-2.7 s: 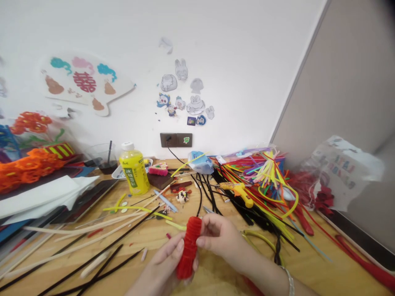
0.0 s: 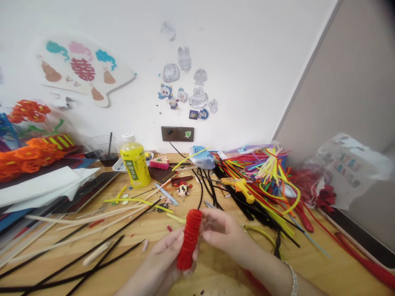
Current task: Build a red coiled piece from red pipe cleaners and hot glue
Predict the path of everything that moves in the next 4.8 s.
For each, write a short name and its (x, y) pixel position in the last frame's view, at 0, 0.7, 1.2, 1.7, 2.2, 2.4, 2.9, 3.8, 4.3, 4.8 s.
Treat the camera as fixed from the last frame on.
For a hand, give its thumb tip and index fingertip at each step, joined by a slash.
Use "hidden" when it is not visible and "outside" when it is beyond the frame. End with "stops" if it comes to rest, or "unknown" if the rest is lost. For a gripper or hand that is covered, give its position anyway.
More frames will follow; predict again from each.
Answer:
red pipe cleaner coil: (189, 239) (188, 239) (187, 241) (190, 241) (191, 244) (191, 245) (191, 244) (174, 219) (163, 210) (164, 211)
left hand: (191, 235)/(195, 247) (188, 240)/(196, 226) (190, 243)/(197, 231) (191, 240)/(197, 223) (191, 243)/(199, 226) (190, 242)/(198, 225) (193, 244)/(197, 230) (188, 227)/(187, 213) (180, 215)/(173, 227) unknown
right hand: (202, 237)/(194, 223) (201, 233)/(198, 229) (202, 234)/(198, 239) (202, 238)/(196, 240) (203, 243)/(196, 245) (204, 243)/(198, 244) (204, 245)/(196, 243) (263, 168)/(258, 172) (255, 188)/(256, 187) (266, 180)/(266, 185)

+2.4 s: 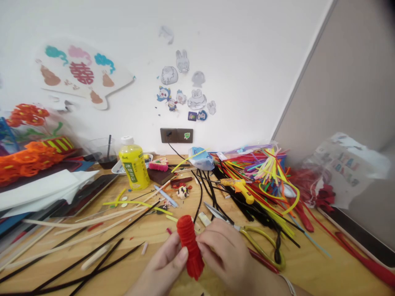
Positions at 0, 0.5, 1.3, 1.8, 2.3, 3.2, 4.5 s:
red pipe cleaner coil: (190, 247) (190, 246) (174, 220) (162, 212) (163, 213) (164, 216) (172, 220)
left hand: (189, 244)/(197, 226) (192, 245)/(196, 232) (187, 229)/(186, 214) (179, 217)/(172, 229) unknown
right hand: (203, 244)/(197, 246) (203, 246)/(195, 244) (262, 169)/(257, 172) (255, 188)/(255, 187) (266, 180)/(266, 185) (263, 190)/(258, 189) (182, 236)/(183, 244)

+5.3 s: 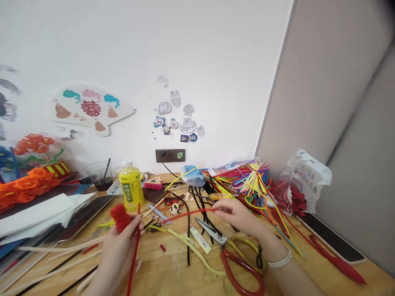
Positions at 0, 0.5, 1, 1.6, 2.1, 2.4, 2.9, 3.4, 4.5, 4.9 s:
red pipe cleaner coil: (122, 219) (144, 220) (157, 229) (157, 229) (167, 235) (173, 240) (176, 235) (179, 239) (187, 230) (186, 232)
red pipe cleaner: (135, 255) (139, 264) (169, 227) (147, 277) (159, 282) (165, 286) (185, 240) (196, 249) (240, 264) (241, 264)
left hand: (145, 217)/(138, 216) (163, 221)/(156, 222) (174, 232)/(167, 235) (173, 229)/(166, 242) (180, 238)/(175, 257) (183, 244)/(182, 258) (179, 238)/(183, 242) (180, 245)/(185, 234) (176, 258)/(181, 238) (175, 252)/(177, 238)
right hand: (218, 210)/(213, 210) (231, 200)/(231, 205) (223, 205)/(228, 197) (228, 197)/(232, 186) (194, 225)/(190, 226) (183, 237)/(185, 240) (190, 241)/(185, 243) (184, 252)/(185, 254) (180, 242)/(179, 237) (179, 244)/(182, 242)

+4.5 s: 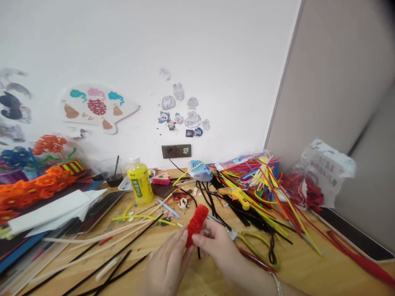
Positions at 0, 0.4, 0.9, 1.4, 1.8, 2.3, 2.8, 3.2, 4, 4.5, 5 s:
red pipe cleaner coil: (196, 224) (195, 226) (190, 225) (200, 238) (196, 229) (196, 230) (194, 232) (193, 230) (197, 233) (193, 229) (187, 224)
red pipe cleaner: (253, 260) (254, 259) (233, 282) (233, 284) (230, 286) (224, 287) (224, 285) (237, 286) (244, 285) (248, 284) (251, 257)
left hand: (186, 251)/(191, 233) (185, 246)/(186, 232) (192, 237)/(191, 241) (191, 239)/(195, 255) (191, 250)/(191, 231) (190, 246)/(189, 233) (192, 246)/(194, 238) (195, 242)/(195, 248) (190, 241)/(196, 242) (190, 243)/(194, 243) (187, 238)/(187, 241)
right hand: (190, 237)/(188, 232) (188, 239)/(191, 236) (193, 236)/(193, 232) (195, 256)/(192, 242) (188, 241)/(191, 235) (186, 242)/(190, 239) (188, 241)/(191, 236) (190, 244)/(193, 239) (190, 247)/(194, 241) (191, 245)/(190, 238) (189, 254)/(190, 258)

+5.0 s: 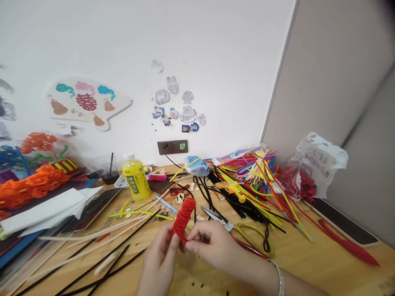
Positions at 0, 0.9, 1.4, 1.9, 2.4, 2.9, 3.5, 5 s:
red pipe cleaner coil: (183, 219) (190, 223) (186, 221) (190, 223) (189, 221) (187, 229) (195, 234) (198, 235)
red pipe cleaner: (246, 247) (232, 274) (229, 265) hidden hidden hidden (209, 256) hidden
left hand: (184, 232)/(183, 234) (193, 239)/(194, 245) (189, 236)/(193, 248) (194, 243)/(195, 237) (190, 238)/(192, 257) (189, 239)/(192, 232) (195, 248)/(203, 241) (191, 249)/(195, 248)
right hand: (186, 247)/(186, 251) (186, 234)/(190, 229) (187, 236)/(184, 230) (186, 235)/(188, 230) (188, 237)/(187, 231) (182, 246)/(180, 242) (199, 237)/(193, 219) (200, 242)/(189, 225)

